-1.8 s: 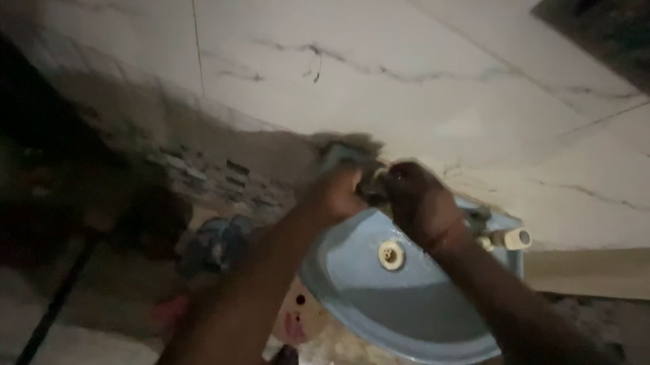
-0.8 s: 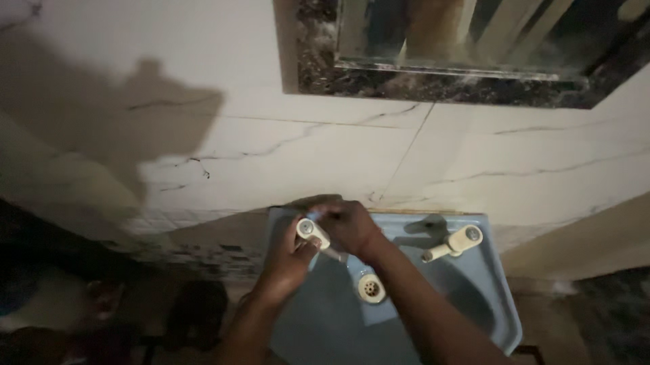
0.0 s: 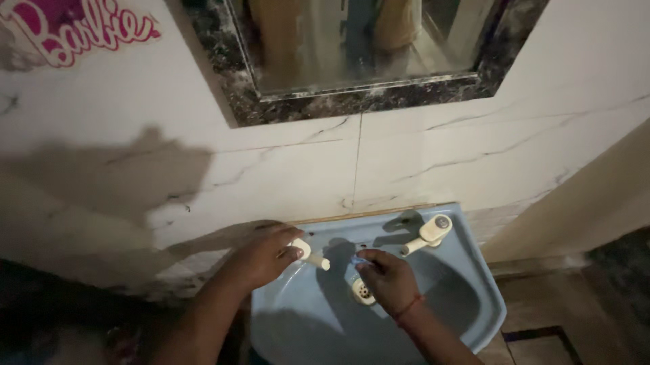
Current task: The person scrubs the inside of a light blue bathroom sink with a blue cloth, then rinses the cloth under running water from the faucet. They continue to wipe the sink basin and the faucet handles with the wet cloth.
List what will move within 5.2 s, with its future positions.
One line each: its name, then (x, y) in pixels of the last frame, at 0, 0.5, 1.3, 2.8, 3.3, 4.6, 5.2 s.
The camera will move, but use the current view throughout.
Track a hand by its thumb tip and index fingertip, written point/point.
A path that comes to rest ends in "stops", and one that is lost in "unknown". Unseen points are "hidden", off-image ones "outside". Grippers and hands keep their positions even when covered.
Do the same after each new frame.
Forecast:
blue scrubbing cloth: (359, 262) (325, 261) hidden (327, 256) (313, 262) hidden (360, 283)
left hand: (300, 255)/(301, 235) (304, 263)/(289, 228) (298, 261)/(281, 228) (301, 261)/(285, 228) (298, 262)/(285, 229) (287, 257)/(285, 227) (286, 258)/(283, 229)
right hand: (359, 268)/(358, 258) (331, 258)/(325, 256) (316, 250)/(316, 245) (331, 268)/(324, 248) (312, 272)/(308, 254) (303, 259)/(321, 253) (367, 268)/(367, 274)

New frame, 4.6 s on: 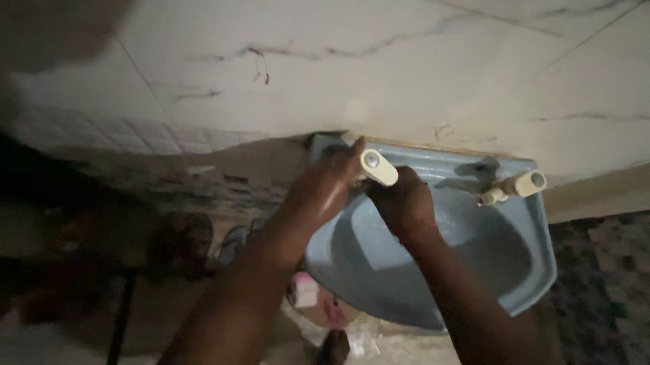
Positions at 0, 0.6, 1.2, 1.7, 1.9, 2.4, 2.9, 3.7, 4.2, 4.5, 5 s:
blue scrubbing cloth: hidden (436, 230) (388, 212) (350, 190) (341, 199) (345, 194) (334, 195) (342, 189) (349, 179) (353, 188) (356, 194)
left hand: (348, 181)/(363, 146) (352, 182)/(358, 147) (366, 176)/(372, 158) (361, 169)/(357, 172) (355, 174)/(356, 176) (359, 179)/(354, 172) (356, 179)/(347, 173) (355, 178)/(354, 163) (355, 176)/(355, 164) (358, 180)/(362, 166) (359, 186)/(366, 167)
right hand: (367, 188)/(384, 185) (454, 216)/(445, 222) (375, 211)/(395, 217) (338, 194)/(354, 194) (318, 188)/(353, 195) (289, 183)/(355, 195) (277, 198)/(347, 195) (319, 192)/(357, 162) (320, 177)/(335, 159) (322, 189)/(353, 167) (323, 208)/(360, 169)

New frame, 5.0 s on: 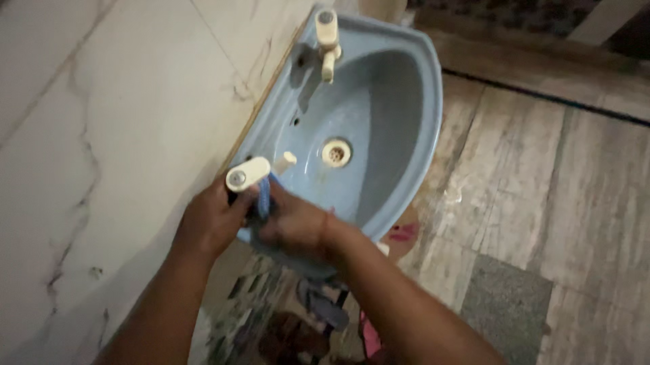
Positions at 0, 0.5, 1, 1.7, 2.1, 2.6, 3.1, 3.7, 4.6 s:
blue scrubbing cloth: (264, 196) (261, 191) (271, 177) (268, 182) (260, 194) (262, 196) (261, 198) (277, 205) (256, 163)
left hand: (258, 190)/(246, 173) (257, 188)/(245, 168) (253, 191)/(235, 169) (222, 195)/(249, 165) (215, 199)/(251, 160) (219, 198)/(249, 161) (224, 192)/(248, 158) (246, 191)/(248, 166) (246, 189)/(251, 167)
right hand: (263, 236)/(243, 181) (246, 227)/(238, 187) (283, 223)/(269, 183) (288, 226)/(268, 180) (285, 224)/(260, 171) (287, 203)/(264, 173) (284, 206)/(248, 174) (301, 230)/(283, 205) (281, 219)/(261, 169)

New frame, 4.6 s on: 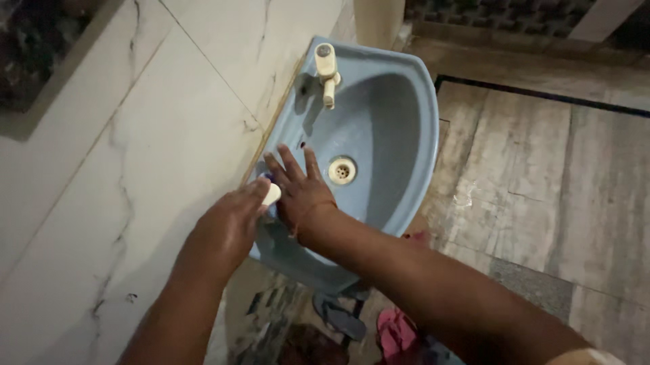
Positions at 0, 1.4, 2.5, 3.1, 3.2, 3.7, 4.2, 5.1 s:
blue scrubbing cloth: (267, 179) (270, 228) (270, 215) (271, 226) (279, 221) (250, 253) (255, 251) (256, 237)
left hand: (259, 206)/(262, 184) (253, 220)/(259, 188) (249, 202)/(255, 186) (256, 213)/(258, 188) (254, 214)/(257, 187) (259, 260)/(252, 250) (240, 240)/(229, 233) (240, 241)/(238, 238)
right hand: (293, 231)/(272, 185) (259, 266)/(265, 199) (269, 261)/(268, 203) (271, 261)/(275, 221) (276, 238)/(271, 214) (260, 292)/(258, 269) (251, 234)/(289, 202) (256, 220)/(274, 209)

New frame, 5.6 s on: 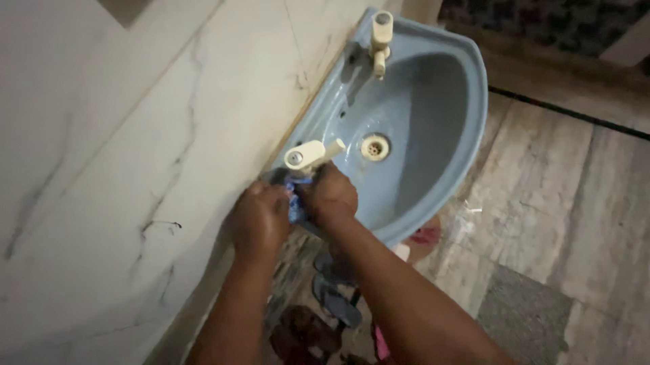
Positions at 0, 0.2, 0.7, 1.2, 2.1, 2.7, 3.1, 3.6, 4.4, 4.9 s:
blue scrubbing cloth: (296, 199) (293, 197) (307, 199) (309, 194) (307, 195) (318, 181) (317, 158) (374, 149) (323, 153) (312, 155)
left hand: (287, 197)/(283, 195) (286, 196)/(284, 193) (289, 196)/(288, 189) (303, 190)/(292, 185) (302, 173)/(295, 156) (314, 158)/(320, 141) (316, 161)/(321, 142) (312, 166)/(315, 142) (327, 142)/(326, 129) (319, 155)/(317, 135)
right hand: (299, 185)/(319, 174) (295, 182)/(321, 173) (312, 184)/(324, 171) (316, 186)/(325, 169) (322, 178)/(332, 158) (324, 172)/(332, 158) (319, 156)/(352, 142) (380, 150)/(386, 138) (334, 143)/(325, 131) (319, 146)/(308, 145)

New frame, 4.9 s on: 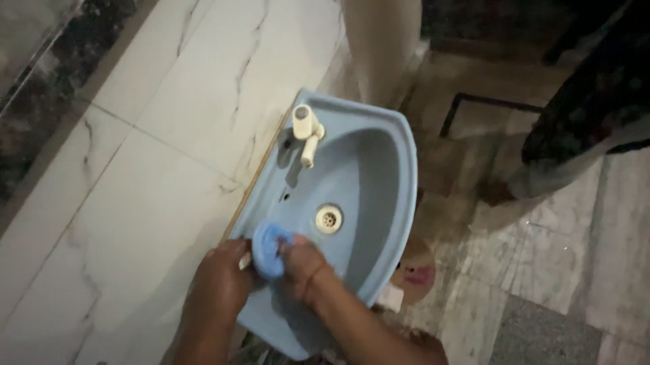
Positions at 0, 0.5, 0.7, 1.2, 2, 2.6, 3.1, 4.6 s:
blue scrubbing cloth: (269, 249) (311, 246) (267, 270) (276, 264) (256, 286) (250, 288) (256, 288) (275, 268)
left hand: (257, 268)/(256, 247) (267, 259)/(265, 247) (271, 249)/(275, 238) (258, 257)/(264, 243) (261, 253)/(272, 244) (264, 253)/(275, 247) (262, 259)/(275, 248) (262, 245)/(277, 243)
right hand: (275, 240)/(265, 240) (323, 237)/(324, 219) (283, 260)/(289, 245) (292, 249)/(288, 245) (271, 267)/(279, 264) (261, 270)/(265, 262) (269, 272)/(277, 269) (284, 263)/(288, 260)

